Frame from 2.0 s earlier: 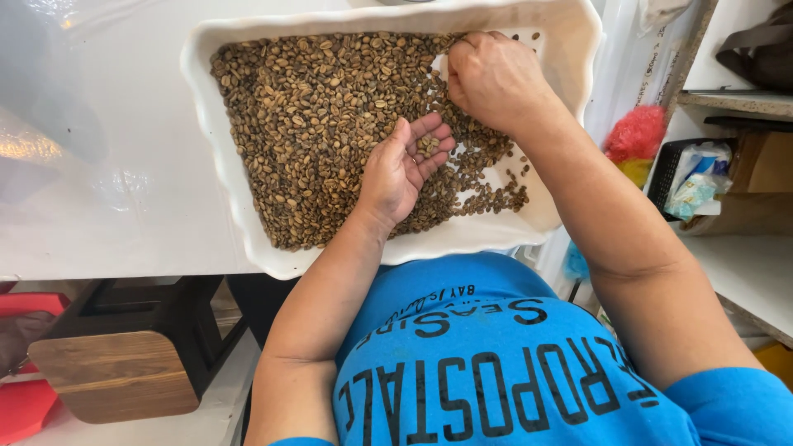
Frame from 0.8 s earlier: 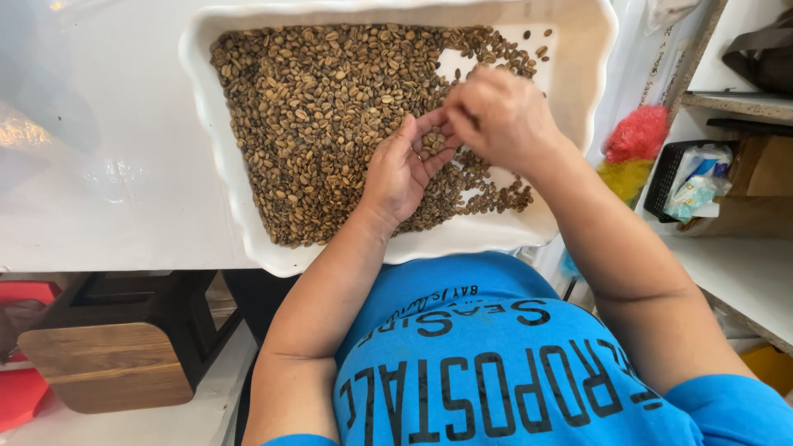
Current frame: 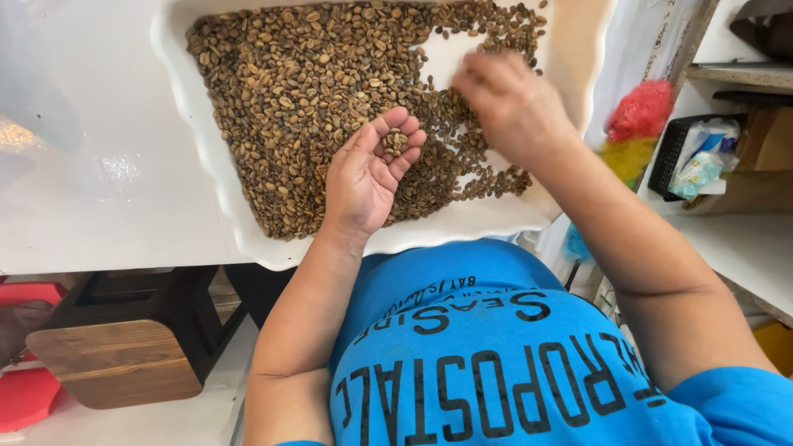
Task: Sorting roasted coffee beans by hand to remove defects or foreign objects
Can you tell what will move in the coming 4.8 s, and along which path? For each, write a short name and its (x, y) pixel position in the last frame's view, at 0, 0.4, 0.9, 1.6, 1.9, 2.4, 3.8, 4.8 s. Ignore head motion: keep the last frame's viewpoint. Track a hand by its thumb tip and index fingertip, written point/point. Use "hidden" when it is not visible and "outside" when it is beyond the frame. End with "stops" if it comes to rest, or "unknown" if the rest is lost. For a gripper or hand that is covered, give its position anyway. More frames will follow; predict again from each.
handful of pale coffee beans: (395, 142) (392, 140) (403, 141) (395, 141) (396, 143) (393, 139) (412, 136) (421, 122)
left hand: (370, 128)/(399, 112) (367, 123)/(399, 108) (363, 120)/(409, 108) (357, 121)/(403, 108) (359, 117)/(404, 111) (365, 108)/(408, 111) (390, 107)/(427, 112) (400, 92)/(436, 96)
right hand: (477, 101)/(457, 78) (482, 149)/(463, 124) (475, 107)/(459, 91) (470, 118)/(466, 110) (462, 112)/(463, 107) (480, 115)/(472, 114) (460, 128)/(465, 132) (491, 126)/(515, 81)

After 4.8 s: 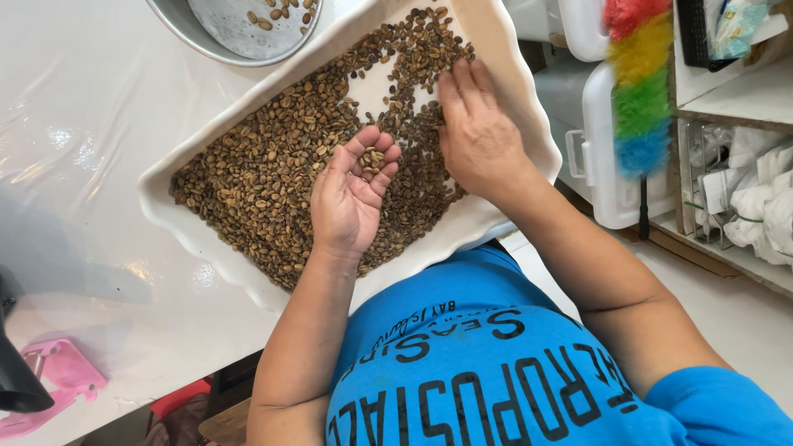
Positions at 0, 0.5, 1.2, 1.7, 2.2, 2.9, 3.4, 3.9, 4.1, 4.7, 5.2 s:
left hand: (339, 148)/(373, 132) (340, 149)/(373, 134) (335, 148)/(368, 131) (331, 148)/(365, 131) (334, 149)/(366, 131) (332, 149)/(363, 130) (332, 150)/(362, 131) (334, 149)/(362, 131) (333, 149)/(363, 130) (334, 147)/(364, 128) (345, 133)/(381, 117)
right hand: (442, 125)/(442, 75) (436, 128)/(427, 82) (439, 91)/(425, 39) (445, 72)/(425, 35) (448, 60)/(435, 65) (447, 56)/(433, 51) (429, 92)/(424, 80) (414, 96)/(416, 83) (408, 86)/(421, 92) (398, 89)/(410, 90) (394, 114)/(385, 117)

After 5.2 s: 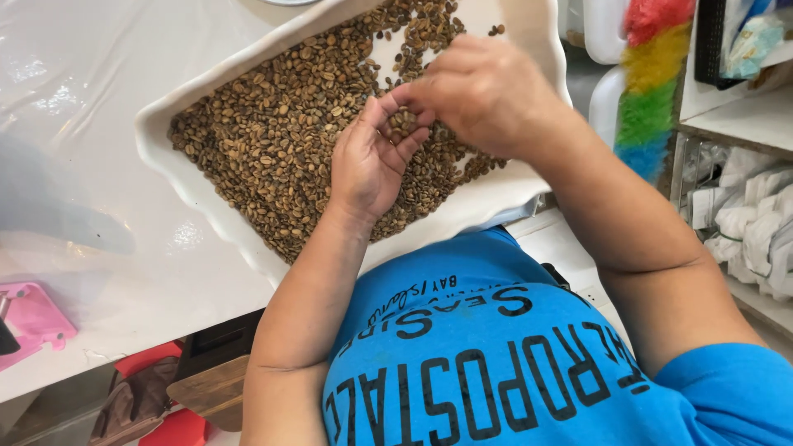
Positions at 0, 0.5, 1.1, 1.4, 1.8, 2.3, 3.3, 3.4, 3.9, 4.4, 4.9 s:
handful of pale coffee beans: (400, 124) (387, 129) (391, 135) (402, 141) (415, 142) (404, 147) (403, 147) (403, 148) (402, 148) (417, 155) (421, 153)
left hand: (371, 100)/(408, 89) (357, 110)/(395, 97) (365, 118)/(400, 106) (379, 120)/(413, 110) (392, 119)/(430, 114) (382, 128)/(417, 120) (383, 125)/(415, 117) (382, 125)/(415, 118) (383, 126)/(416, 120) (401, 124)/(433, 122) (396, 124)/(438, 122)
right hand: (426, 86)/(416, 88) (483, 107)/(472, 89) (469, 114)/(475, 103) (472, 107)/(473, 107) (500, 128)/(491, 125) (496, 135)/(491, 116) (471, 108)/(478, 116) (470, 110)/(476, 111) (469, 105)/(478, 119) (440, 147)/(442, 156) (451, 137)/(455, 145)

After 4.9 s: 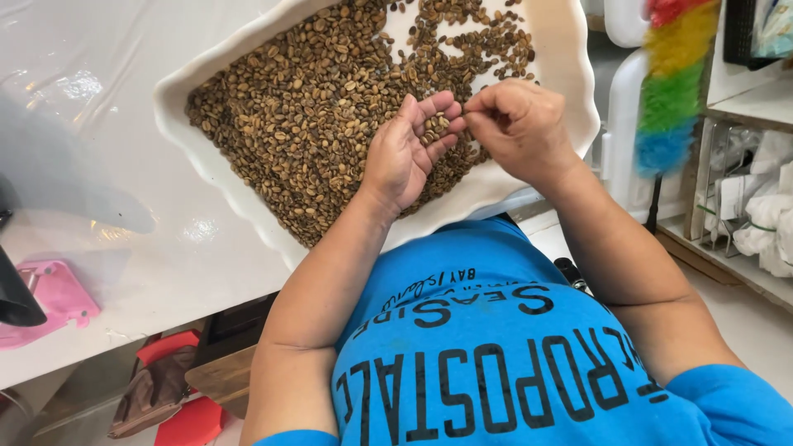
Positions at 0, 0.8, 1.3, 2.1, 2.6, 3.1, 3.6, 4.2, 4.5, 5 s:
handful of pale coffee beans: (434, 129) (418, 133) (404, 109) outside outside outside outside stops
left hand: (408, 96)/(451, 95) (385, 106)/(429, 102) (364, 79)/(417, 75) outside outside outside outside outside (396, 56)/outside (423, 129)/(414, 59)
right hand: (465, 107)/(469, 115) (416, 65)/(424, 65) (497, 65)/(499, 27) (491, 87)/(487, 51) (479, 71)/(481, 57) (427, 21)/outside (506, 68)/(505, 55) (391, 99)/outside (381, 103)/(387, 18) (464, 76)/(455, 20)

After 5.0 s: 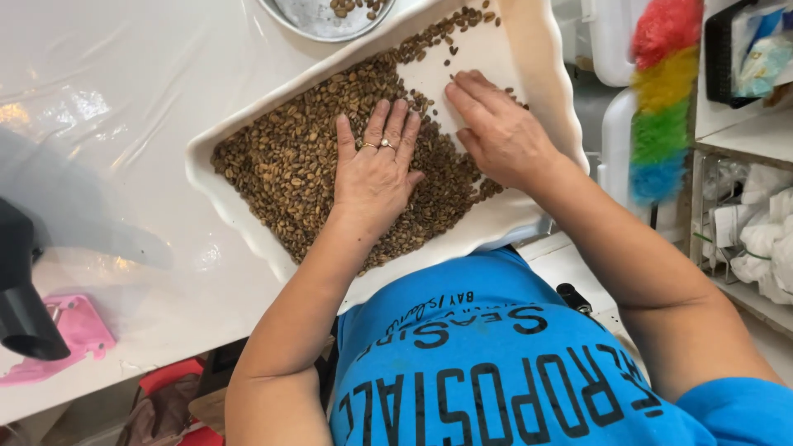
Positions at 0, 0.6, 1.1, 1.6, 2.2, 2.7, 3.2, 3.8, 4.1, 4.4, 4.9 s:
white scalloped tray of coffee beans: (393, 139) (389, 147) (384, 152) stops
left hand: (426, 173)/(418, 113) (416, 196)/(399, 141) (506, 194)/(514, 137) (446, 181)/(408, 130) (444, 179)/(405, 130) (416, 177)/(399, 143) (354, 179)/(384, 159) (366, 192)/(388, 174) (373, 193)/(395, 174) (351, 207)/(371, 188) (365, 194)/(385, 174)
right hand: (463, 128)/(454, 81) (567, 144)/(575, 103) (563, 141)/(575, 99) (432, 87)/(425, 83) (421, 85)/(420, 83) (419, 114)/(427, 116) (477, 117)/(468, 112) (494, 162)/(506, 163) (479, 184)/(495, 188) (453, 222)/(415, 207) (440, 80)/(430, 34)

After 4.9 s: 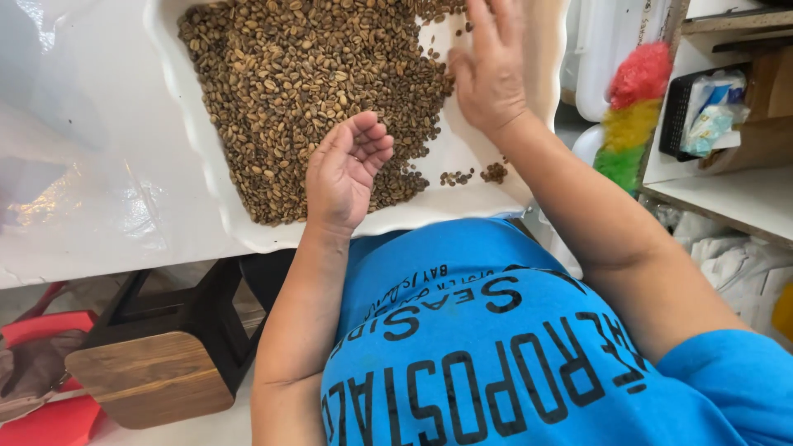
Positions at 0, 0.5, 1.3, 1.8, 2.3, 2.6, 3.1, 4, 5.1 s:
small bunch of coffee beans: hidden hidden hidden (372, 140) (374, 143) (378, 143) (380, 137) (370, 130) (357, 129)
left hand: (344, 129)/(371, 117) (351, 120)/(379, 110) (367, 112)/(392, 101) (359, 114)/(385, 103) (360, 117)/(386, 106) (367, 117)/(390, 106) (363, 113)/(390, 103) (351, 107)/(378, 94) (333, 106)/(363, 91)
right hand: (450, 50)/outside (446, 57)/(442, 61) (410, 104)/(412, 105) (419, 90)/(413, 74) (411, 81)/(420, 83) (403, 108)/(413, 116) (445, 60)/(469, 0) (424, 88)/(399, 81) (437, 129)/(419, 96)

